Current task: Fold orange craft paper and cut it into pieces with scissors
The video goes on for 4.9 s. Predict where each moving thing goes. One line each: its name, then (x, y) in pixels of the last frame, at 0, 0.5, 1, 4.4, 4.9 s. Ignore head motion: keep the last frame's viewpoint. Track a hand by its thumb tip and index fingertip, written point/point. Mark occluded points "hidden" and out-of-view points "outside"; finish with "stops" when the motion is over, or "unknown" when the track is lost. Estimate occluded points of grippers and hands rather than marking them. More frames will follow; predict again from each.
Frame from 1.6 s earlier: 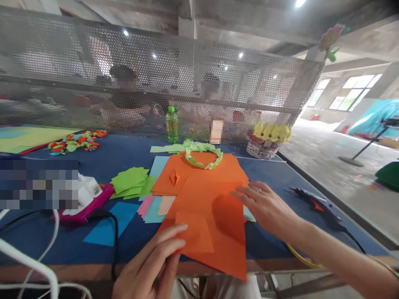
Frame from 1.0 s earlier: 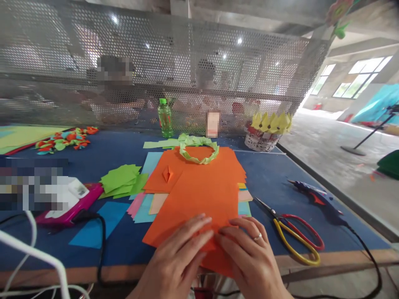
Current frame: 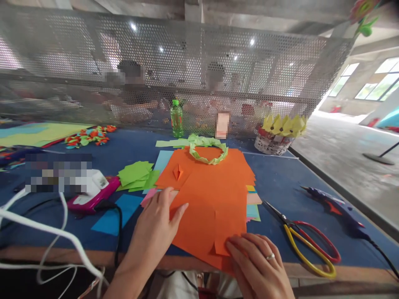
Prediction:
large orange paper sheet: (209, 213) (208, 212) (204, 209) (212, 220) (212, 222)
small orange paper square: (230, 232) (230, 232) (229, 227) (228, 232) (244, 217)
left hand: (184, 202)/(176, 194) (182, 198)/(178, 181) (177, 208)/(171, 190) unknown
right hand: (238, 260)/(228, 245) (239, 255)/(229, 242) (240, 253)/(228, 238) (255, 254)/(233, 242) (274, 241)/(252, 225)

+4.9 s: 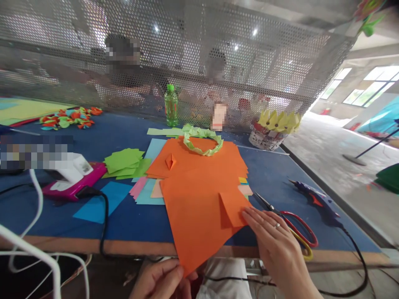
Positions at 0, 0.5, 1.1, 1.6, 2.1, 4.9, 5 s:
large orange paper sheet: (204, 211) (204, 212) (204, 211) (204, 211) (204, 212) (211, 281) (205, 258)
small orange paper square: (236, 207) (198, 244) (195, 243) (193, 244) (194, 244) (190, 247) hidden
right hand: (262, 229)/(242, 215) (221, 259)/(202, 249) (219, 262)/(198, 248) (218, 267)/(198, 249) (213, 271)/(197, 248) (314, 280)/(304, 264) (290, 241)/(283, 231)

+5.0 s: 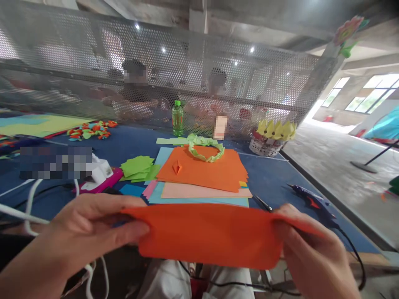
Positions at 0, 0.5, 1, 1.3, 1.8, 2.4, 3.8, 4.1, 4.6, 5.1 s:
large orange paper sheet: (209, 234) (199, 220) (197, 233) (202, 238) (197, 244) (194, 243) (192, 233) (194, 235) stops
left hand: (151, 218)/(155, 215) (182, 200)/(185, 198) (194, 193)/(196, 168) (200, 195)/(205, 194) (206, 206)/(209, 213) (193, 223)/(208, 215) (198, 227)/(208, 222) (188, 226)/(207, 221) (185, 227)/(207, 221) (181, 233)/(212, 218)
right hand: (276, 224)/(271, 217) (234, 193)/(233, 190) (225, 195)/(223, 194) (224, 196)/(221, 200) (235, 207)/(223, 205) (233, 218)/(225, 214) (236, 224)/(225, 225) (235, 227)/(224, 224) stops

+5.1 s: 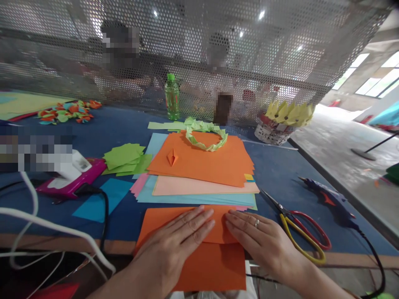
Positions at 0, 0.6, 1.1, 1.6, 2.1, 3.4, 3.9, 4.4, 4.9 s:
large orange paper sheet: (193, 247) (191, 248) (190, 251) (190, 251) (190, 250) (191, 239) (191, 239) (187, 242) (191, 245)
left hand: (176, 240)/(214, 224) (191, 247)/(213, 230) (187, 245)/(212, 230) (190, 246)/(212, 223) (193, 255)/(210, 227) unknown
right hand: (243, 237)/(227, 226) (243, 238)/(225, 226) (241, 237)/(228, 230) (241, 240)/(227, 230) (241, 238)/(227, 230) (240, 235)/(227, 231) (240, 231)/(227, 230) (240, 227)/(229, 230) (243, 228)/(228, 231)

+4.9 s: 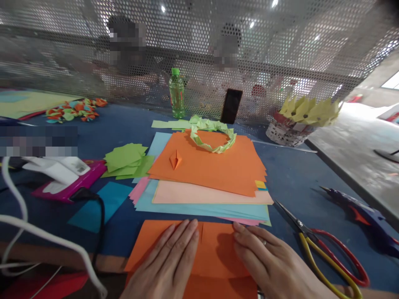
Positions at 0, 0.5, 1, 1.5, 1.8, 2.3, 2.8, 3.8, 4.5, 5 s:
large orange paper sheet: (193, 270) (194, 276) (194, 275) (194, 280) (191, 282) (192, 284) (193, 283) (189, 274) (189, 276) (182, 279)
small orange paper square: (226, 248) (224, 250) (223, 249) (223, 251) (224, 253) (226, 255) (232, 256) (223, 248) (228, 254) (224, 254)
left hand: (175, 268)/(198, 237) (170, 274)/(198, 237) (177, 258)/(191, 230) (173, 264)/(187, 229) (170, 278)/(165, 231) (167, 289)/(160, 231) outside/(218, 260) (175, 282)/(174, 233) (165, 274)/(152, 227) (158, 269)/(153, 227)
right hand: (257, 255)/(237, 253) (256, 259)/(235, 251) (260, 261)/(234, 249) (260, 269)/(234, 249) (260, 270)/(236, 249) (262, 271)/(234, 255) (266, 281)/(234, 255) (214, 283)/(215, 239) (208, 290)/(215, 238) (219, 281)/(215, 240)

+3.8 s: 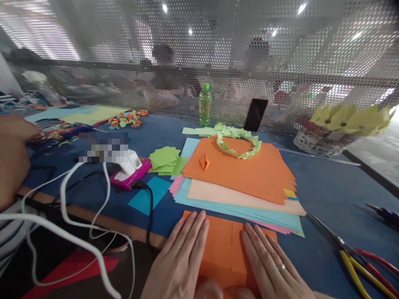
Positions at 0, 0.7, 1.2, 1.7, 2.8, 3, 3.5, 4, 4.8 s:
large orange paper sheet: (221, 264) (223, 264) (218, 265) (224, 272) (247, 253) (257, 261) (242, 255) (253, 267) (248, 263)
small orange paper square: (252, 248) (259, 253) (255, 252) (261, 252) hidden hidden (278, 248) (276, 241) (274, 245)
left hand: (209, 269)/(209, 224) (200, 260)/(191, 216) (195, 253)/(193, 215) (180, 238)/(197, 219) (210, 203)/(210, 204) (212, 203)/(209, 207) (206, 200)/(203, 189) (244, 255)/(261, 230) (243, 243)/(260, 230)
right hand: (244, 279)/(244, 238) (241, 281)/(245, 236) (251, 276)/(246, 237) (264, 269)/(249, 239) (309, 224)/(286, 212) (329, 222)/(307, 204) (291, 260)/(265, 237) (288, 251)/(262, 238) (295, 262)/(273, 244)

